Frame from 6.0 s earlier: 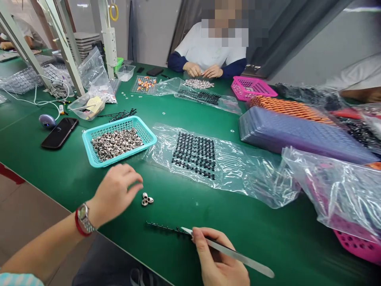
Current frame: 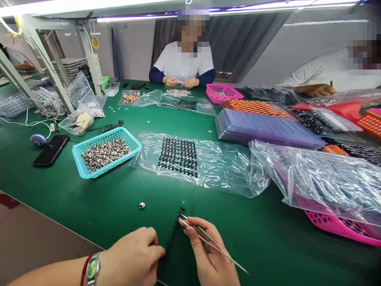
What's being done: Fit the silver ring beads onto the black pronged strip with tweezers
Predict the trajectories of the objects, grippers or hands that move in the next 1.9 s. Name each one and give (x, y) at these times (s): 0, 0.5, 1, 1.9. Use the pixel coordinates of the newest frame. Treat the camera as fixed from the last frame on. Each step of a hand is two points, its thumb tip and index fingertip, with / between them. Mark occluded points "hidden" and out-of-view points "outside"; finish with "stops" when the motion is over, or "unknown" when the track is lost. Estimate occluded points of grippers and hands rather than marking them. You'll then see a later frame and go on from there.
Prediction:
metal tweezers: (213, 244) hidden hidden (249, 266)
black pronged strip: (174, 230) (178, 240) (178, 239) (172, 238)
left hand: (147, 257)/(157, 260) (168, 238)/(181, 243) (155, 246)/(167, 253) (189, 282)/(189, 272)

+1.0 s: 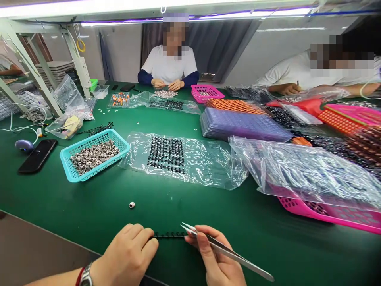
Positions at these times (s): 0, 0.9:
left hand: (146, 244)/(157, 250) (178, 276)/(179, 267)

